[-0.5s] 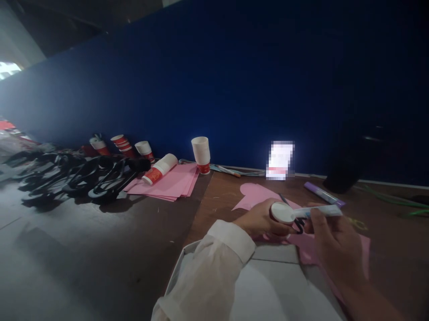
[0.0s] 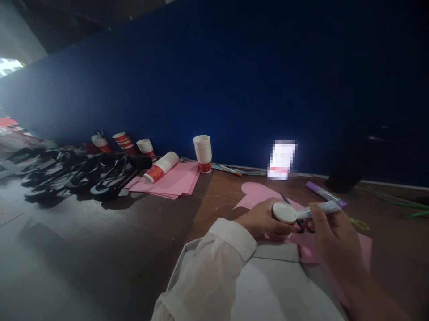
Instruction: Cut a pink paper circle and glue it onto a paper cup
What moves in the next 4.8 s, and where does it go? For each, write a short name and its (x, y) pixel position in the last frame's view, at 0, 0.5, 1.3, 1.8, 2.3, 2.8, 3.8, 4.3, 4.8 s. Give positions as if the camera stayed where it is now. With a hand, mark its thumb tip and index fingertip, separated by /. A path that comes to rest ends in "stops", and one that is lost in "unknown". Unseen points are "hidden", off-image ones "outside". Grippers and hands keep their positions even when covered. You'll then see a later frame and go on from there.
white glue tube: (319, 210) (314, 211) (313, 213) (308, 214) (305, 209) (303, 206) (301, 203) (302, 202) (294, 204)
left hand: (304, 237)/(293, 214) (303, 234)/(296, 220) (305, 238)/(295, 223) (305, 238)/(295, 222) (309, 242)/(299, 228) (306, 241)/(299, 226) (308, 240)/(297, 229) (306, 239)/(297, 229) (304, 239)/(299, 222)
right hand: (309, 204)/(309, 211) (307, 208)/(306, 210) (301, 212)/(301, 215) (298, 213)/(297, 212) (298, 209)/(293, 205) (297, 206)/(291, 201) (297, 203)/(293, 197) (296, 203)/(292, 197) (290, 204)/(286, 198)

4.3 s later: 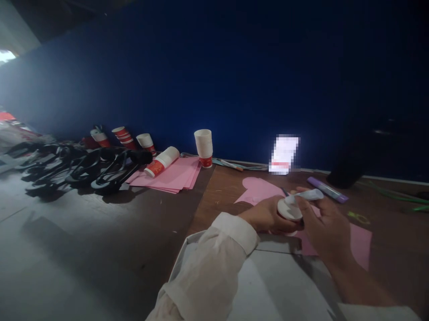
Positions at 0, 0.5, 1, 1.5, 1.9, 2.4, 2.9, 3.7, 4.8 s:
white glue tube: (304, 196) (297, 198) (308, 196) (306, 201) (316, 199) (313, 201) (309, 203) (315, 198) (298, 203)
right hand: (299, 197)/(295, 192) (292, 198)/(289, 193) (303, 196)/(299, 190) (300, 202)/(295, 196) (312, 197)/(309, 190) (306, 201)/(303, 196) (304, 202)/(302, 194) (308, 198)/(304, 193) (293, 205)/(289, 199)

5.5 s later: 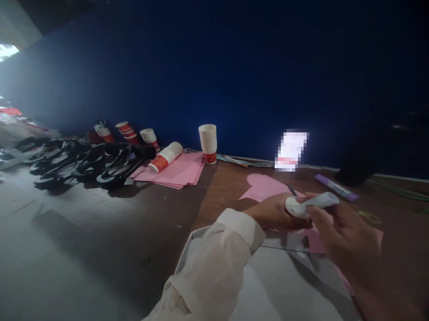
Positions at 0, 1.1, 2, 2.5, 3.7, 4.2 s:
white glue tube: (318, 202) (305, 197) (319, 195) (311, 195) (320, 197) (335, 200)
right hand: (307, 205)/(303, 197) (300, 199)/(296, 192) (312, 196)/(309, 189) (307, 197)/(302, 190) (314, 197)/(310, 190) (327, 199)/(322, 195)

